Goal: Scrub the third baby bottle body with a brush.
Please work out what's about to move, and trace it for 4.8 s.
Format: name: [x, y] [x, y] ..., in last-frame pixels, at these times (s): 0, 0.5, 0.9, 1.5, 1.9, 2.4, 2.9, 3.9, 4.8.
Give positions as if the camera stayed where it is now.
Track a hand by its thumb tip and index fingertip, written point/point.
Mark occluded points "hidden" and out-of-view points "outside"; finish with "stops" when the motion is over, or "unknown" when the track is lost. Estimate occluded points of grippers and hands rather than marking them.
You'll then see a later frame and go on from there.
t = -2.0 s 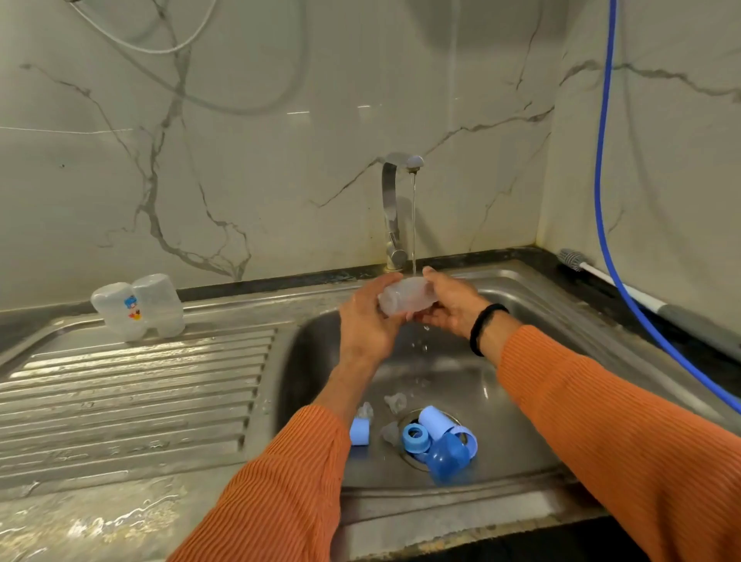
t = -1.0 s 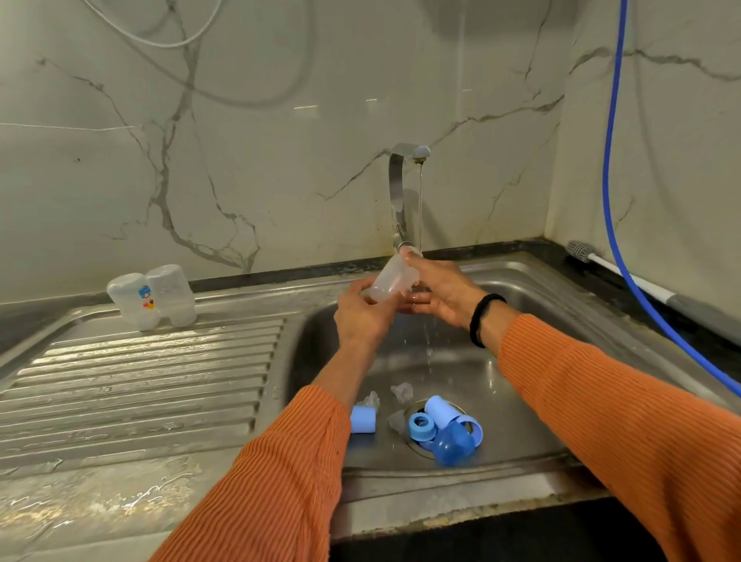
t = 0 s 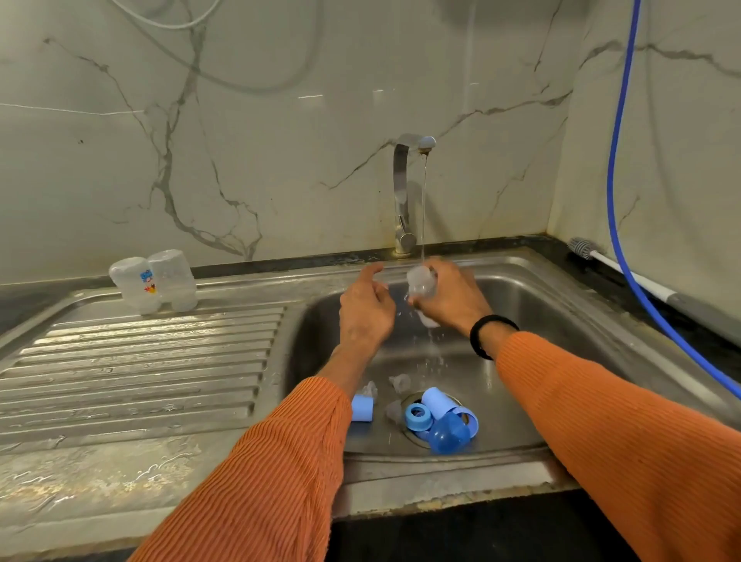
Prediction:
clear baby bottle body: [424, 292] [416, 282] [400, 267] [388, 303] [386, 325] [406, 325] [432, 285] [422, 249] [397, 301]
left hand: [380, 286]/[378, 263] [386, 285]/[380, 264] [366, 257]/[372, 261] [337, 266]/[350, 275] [337, 267]/[349, 282] [352, 269]/[360, 287] [354, 268]/[363, 285] [367, 277]/[370, 291] [408, 294]/[384, 271]
right hand: [407, 295]/[418, 273] [397, 280]/[424, 253] [387, 269]/[402, 224] [387, 304]/[393, 261] [380, 328]/[384, 290] [404, 299]/[407, 301] [427, 271]/[428, 286] [407, 257]/[438, 218] [417, 293]/[412, 304]

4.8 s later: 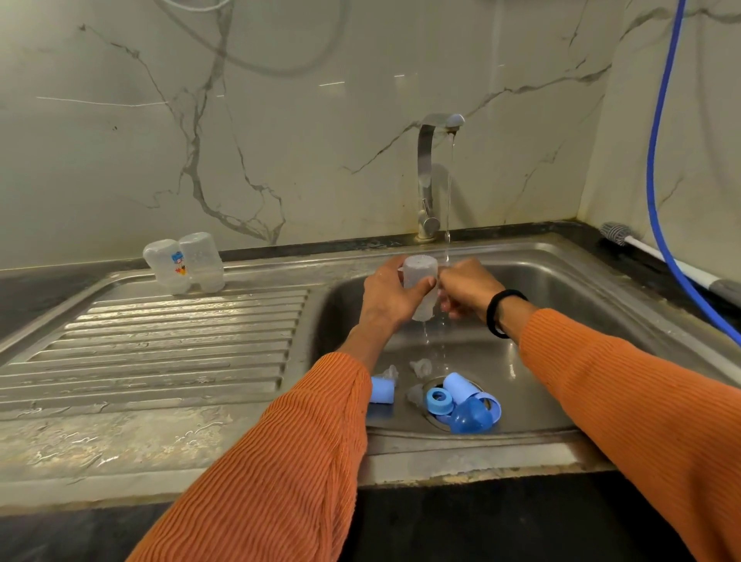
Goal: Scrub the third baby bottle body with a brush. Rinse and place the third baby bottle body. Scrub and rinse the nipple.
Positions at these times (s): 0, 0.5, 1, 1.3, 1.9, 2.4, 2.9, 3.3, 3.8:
clear baby bottle body: [420, 285] [351, 258] [242, 253] stops
left hand: [432, 277]/[407, 255] [363, 244]/[337, 232] [201, 285]/[197, 262] [193, 260]/[187, 247] [212, 256]/[205, 246] [416, 325]/[412, 312] [407, 362]/[421, 363] [447, 340]/[444, 331] [432, 315]/[424, 311]
right hand: [440, 277]/[435, 288] [342, 268]/[359, 240] [230, 266]/[255, 239] [223, 268]/[249, 244] [268, 277]/[283, 250] [470, 378]/[459, 362] [464, 372]/[474, 379] [459, 392]/[466, 379] [440, 380]/[445, 354]

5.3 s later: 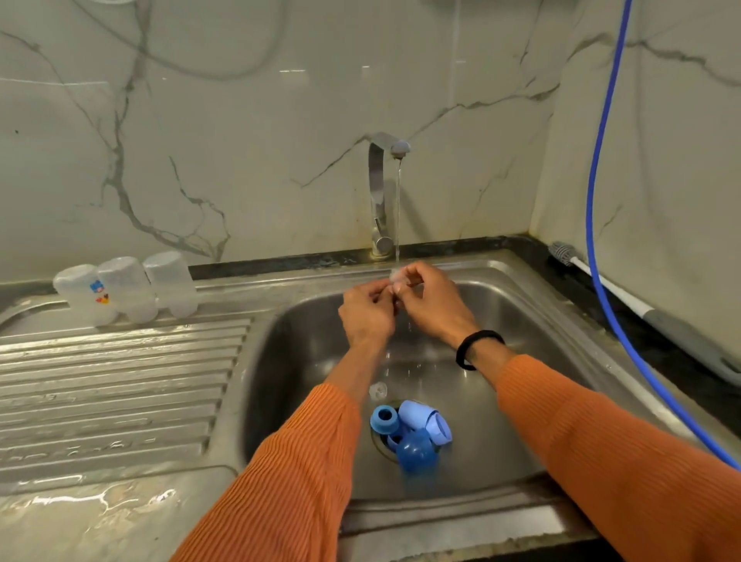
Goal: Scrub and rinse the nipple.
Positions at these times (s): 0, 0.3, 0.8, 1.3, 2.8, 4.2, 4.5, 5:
clear silicone nipple: [398, 279] [398, 280] [395, 284] [362, 297] [346, 292] [392, 281] [394, 269] [412, 277]
grey and white bottle brush: [644, 312] [644, 312] [627, 307] [526, 328] [498, 310] [522, 343] [545, 337] [545, 336]
left hand: [386, 286]/[390, 277] [392, 278]/[393, 278] [387, 279]/[385, 276] [353, 291]/[353, 288] [352, 280]/[349, 296] [394, 264]/[392, 272] [394, 264]/[403, 275] [421, 266]/[414, 260]
right hand: [396, 279]/[396, 278] [447, 283]/[444, 260] [574, 272]/[575, 265] [438, 306]/[431, 300] [410, 305]/[401, 303] [433, 314]/[429, 319] [447, 291]/[451, 290] [457, 297]/[456, 296]

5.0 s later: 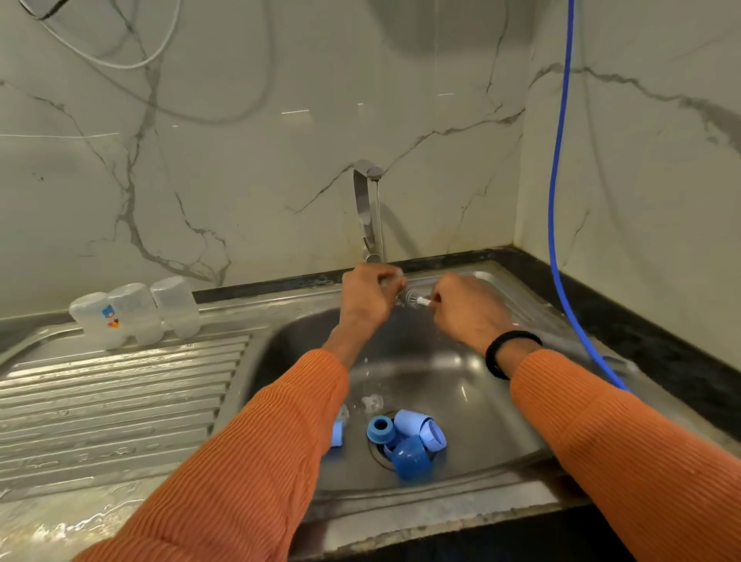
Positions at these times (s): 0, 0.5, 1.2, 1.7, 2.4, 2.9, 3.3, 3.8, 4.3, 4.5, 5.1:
clear silicone nipple: [398, 290] [393, 322] [386, 319] [385, 319] [386, 317] [388, 318] [394, 306] [383, 298] [387, 290] [387, 290] [328, 321]
grey and white bottle brush: [515, 333] [584, 341] [576, 331] [569, 331] [553, 314] [551, 312] stops
left hand: [404, 279]/[398, 273] [395, 308]/[390, 311] [386, 306]/[384, 309] [385, 306]/[383, 310] [385, 305]/[383, 308] [387, 308]/[385, 309] [393, 299]/[387, 293] [373, 302]/[380, 293] [383, 298]/[380, 289] [378, 295]/[374, 285] [329, 307]/[326, 300]
right hand: [438, 305]/[438, 305] [516, 292]/[528, 285] [499, 301]/[507, 290] [504, 306]/[512, 290] [507, 293]/[506, 286] [475, 288]/[481, 268] [390, 320]/[390, 303] [388, 301]/[380, 276] [383, 288]/[386, 285] [382, 289]/[389, 284] [323, 327]/[331, 312]

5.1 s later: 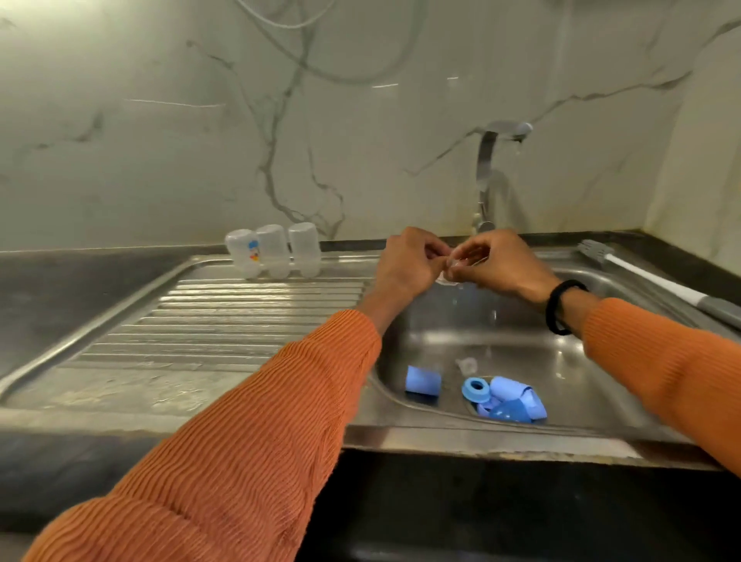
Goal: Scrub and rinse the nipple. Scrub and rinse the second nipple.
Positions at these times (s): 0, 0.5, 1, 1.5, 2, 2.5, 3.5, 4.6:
clear silicone nipple: [446, 273] [285, 269] [237, 283] stops
clear silicone nipple: [467, 366] [467, 366] [467, 366] [467, 366] [467, 366] [467, 366] [491, 278] [484, 272]
left hand: [451, 259]/[448, 254] [257, 266]/[278, 251] [192, 240]/[213, 247] [201, 234]/[210, 241] [425, 290]/[421, 291] [450, 359]/[474, 346] [496, 283]/[498, 275] [493, 267]/[483, 262]
right hand: [444, 277]/[451, 265] [276, 264]/[287, 262] [235, 274]/[238, 272] [252, 270]/[253, 263] [467, 323]/[463, 321] [519, 354]/[501, 352] [497, 276]/[489, 278] [614, 266]/[614, 254]

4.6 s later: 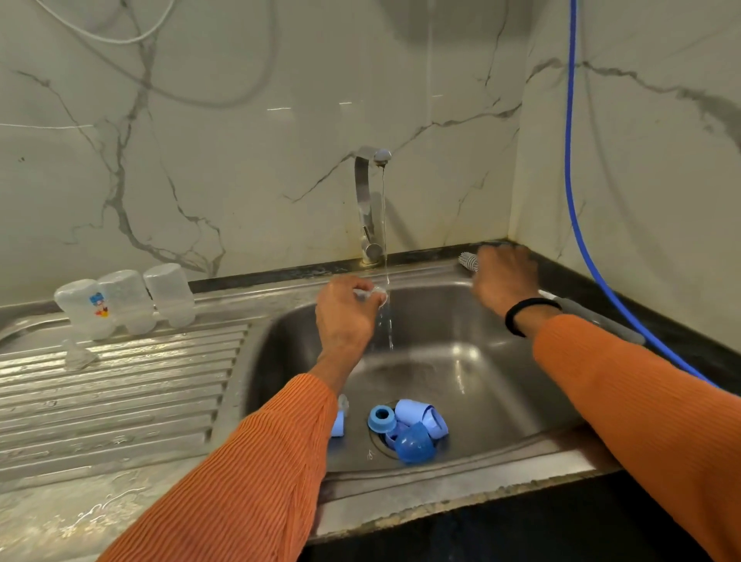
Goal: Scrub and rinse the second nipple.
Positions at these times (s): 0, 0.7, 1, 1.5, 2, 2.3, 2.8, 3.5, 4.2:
clear silicone nipple: [376, 297] [315, 304] [317, 293] [306, 287] [324, 280] [319, 301] [314, 275] [314, 286] [344, 291]
grey and white bottle brush: [550, 298] [460, 319] [443, 318] [433, 312] [424, 333] [444, 310] [416, 358] [422, 321] [429, 340]
left hand: [382, 292]/[373, 287] [307, 300]/[313, 302] [315, 281]/[320, 297] [308, 274]/[318, 290] [326, 271]/[333, 283] [323, 284]/[322, 297] [309, 267]/[322, 265] [306, 279]/[301, 280] [337, 290]/[334, 287]
right hand: [488, 278]/[488, 266] [399, 311]/[393, 303] [393, 308]/[385, 300] [395, 313]/[377, 297] [392, 309]/[385, 313] [393, 313]/[372, 291] [378, 315]/[359, 317] [389, 292]/[384, 298] [393, 306]/[385, 312]

